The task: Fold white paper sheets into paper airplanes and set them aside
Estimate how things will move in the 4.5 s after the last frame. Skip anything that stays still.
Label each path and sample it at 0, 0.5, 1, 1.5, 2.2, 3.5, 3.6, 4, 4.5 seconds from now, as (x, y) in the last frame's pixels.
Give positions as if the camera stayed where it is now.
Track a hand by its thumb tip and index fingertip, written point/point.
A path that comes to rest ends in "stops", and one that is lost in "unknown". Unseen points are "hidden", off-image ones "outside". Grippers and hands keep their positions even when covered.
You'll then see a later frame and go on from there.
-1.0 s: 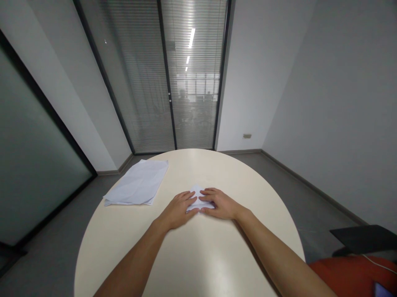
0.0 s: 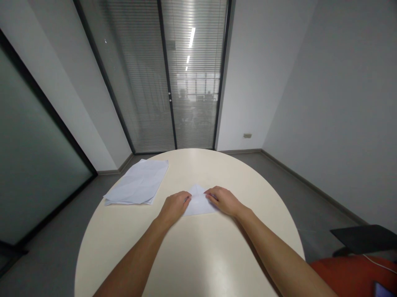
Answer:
folded white paper: (198, 202) (196, 203) (198, 201) (198, 199) (195, 199) (196, 194) (196, 193) (197, 190) (198, 189)
left hand: (190, 198)/(192, 198) (187, 200)/(196, 196) (193, 203)/(197, 203) (198, 206)/(199, 197) (199, 204)/(196, 194) (194, 211)/(203, 202) (193, 208)/(202, 202) (189, 198)/(193, 196) (186, 190)/(187, 189)
right hand: (208, 196)/(204, 196) (203, 206)/(197, 201) (209, 201)/(204, 200) (205, 204)/(198, 204) (208, 206)/(200, 207) (205, 205)/(199, 198) (206, 202)/(202, 199) (208, 195)/(205, 196) (212, 189)/(211, 190)

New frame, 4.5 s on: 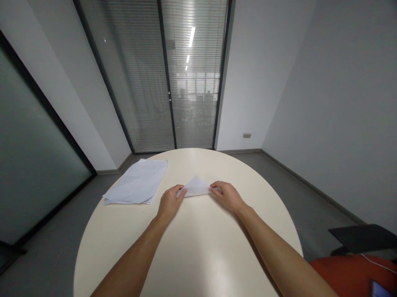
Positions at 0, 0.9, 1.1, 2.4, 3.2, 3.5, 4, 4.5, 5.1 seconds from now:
folded white paper: (197, 188) (198, 197) (198, 198) (198, 200) (196, 197) stops
left hand: (186, 190)/(186, 189) (184, 195)/(183, 190) (185, 197)/(187, 188) (194, 205)/(200, 200) (196, 204)/(195, 195) (197, 206)/(196, 197) (200, 209)/(200, 197) unknown
right hand: (211, 188)/(210, 189) (213, 189)/(211, 182) (213, 190)/(211, 183) (205, 197)/(200, 193) (207, 197)/(207, 189) (209, 195)/(210, 190) (209, 194)/(209, 193) (210, 194)/(211, 192) (209, 194)/(207, 192)

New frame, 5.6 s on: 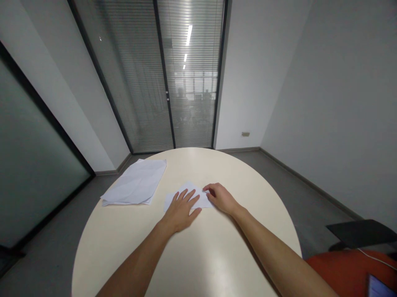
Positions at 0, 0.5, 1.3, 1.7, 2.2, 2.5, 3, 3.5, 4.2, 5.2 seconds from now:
left hand: (200, 209)/(200, 197) (199, 210)/(200, 196) (200, 210)/(200, 196) (187, 198)/(186, 190) (186, 198)/(189, 192) (187, 199)/(188, 193) (181, 197)/(177, 191) (176, 195)/(175, 191) (175, 196)/(177, 191) (177, 196)/(181, 195)
right hand: (209, 194)/(204, 190) (208, 195)/(203, 189) (210, 194)/(204, 192) (211, 193)/(205, 193) (203, 198)/(203, 199) (201, 202)/(202, 199) (201, 203)/(202, 197) (202, 202)/(203, 197) (202, 202)/(202, 197) (201, 205)/(201, 194)

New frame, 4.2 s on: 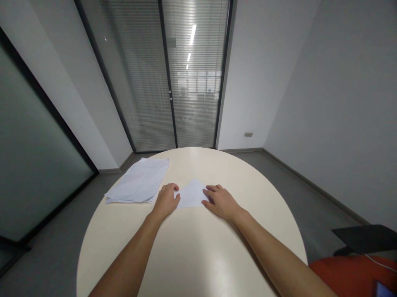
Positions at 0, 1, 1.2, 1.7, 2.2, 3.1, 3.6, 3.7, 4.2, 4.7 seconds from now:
left hand: (177, 194)/(179, 190) (178, 194)/(183, 193) (183, 196)/(184, 195) (194, 206)/(191, 196) (192, 204)/(192, 196) (191, 205)/(191, 195) (190, 201)/(191, 195) (191, 201)/(191, 195) (183, 197)/(187, 193) (180, 197)/(185, 191)
right hand: (204, 201)/(204, 196) (203, 204)/(203, 194) (202, 206)/(202, 192) (202, 204)/(203, 188) (203, 205)/(200, 191) (209, 204)/(202, 194) (209, 204)/(202, 194) (208, 203)/(202, 194) (211, 197)/(207, 187) (215, 193)/(210, 188)

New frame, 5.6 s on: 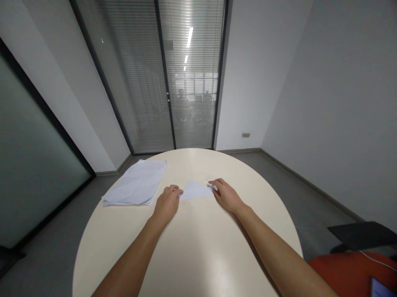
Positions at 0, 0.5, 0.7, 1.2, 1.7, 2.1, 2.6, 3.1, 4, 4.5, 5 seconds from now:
folded white paper: (195, 191) (194, 191) (193, 195) (195, 203) (195, 201) (196, 200) (196, 198) (196, 198) (196, 198) (196, 197) (202, 201)
left hand: (177, 197)/(183, 193) (187, 198)/(186, 196) (190, 198)/(186, 193) (189, 205)/(193, 195) (197, 210)/(195, 200) (195, 210)/(196, 204) (194, 210)/(196, 202) (194, 210)/(196, 202) (193, 209)/(196, 200) (190, 208)/(193, 204) (191, 209)/(198, 209)
right hand: (215, 191)/(209, 184) (213, 199)/(205, 198) (211, 206)/(201, 207) (205, 201)/(198, 194) (205, 205)/(199, 198) (203, 206)/(198, 200) (203, 207)/(197, 199) (204, 208)/(198, 200) (205, 207)/(198, 200) (205, 205)/(200, 204) (206, 206)/(198, 198)

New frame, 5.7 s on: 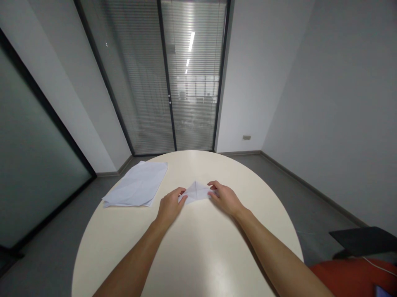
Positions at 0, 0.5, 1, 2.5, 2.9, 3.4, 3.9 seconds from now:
left hand: (185, 196)/(186, 192) (180, 199)/(181, 190) (180, 201)/(182, 191) (181, 201)/(181, 200) stops
right hand: (211, 193)/(208, 185) (214, 193)/(211, 185) (213, 193)/(211, 187) (214, 194)/(213, 198) (215, 195)/(217, 200) (212, 196)/(215, 200) (211, 190)/(212, 193)

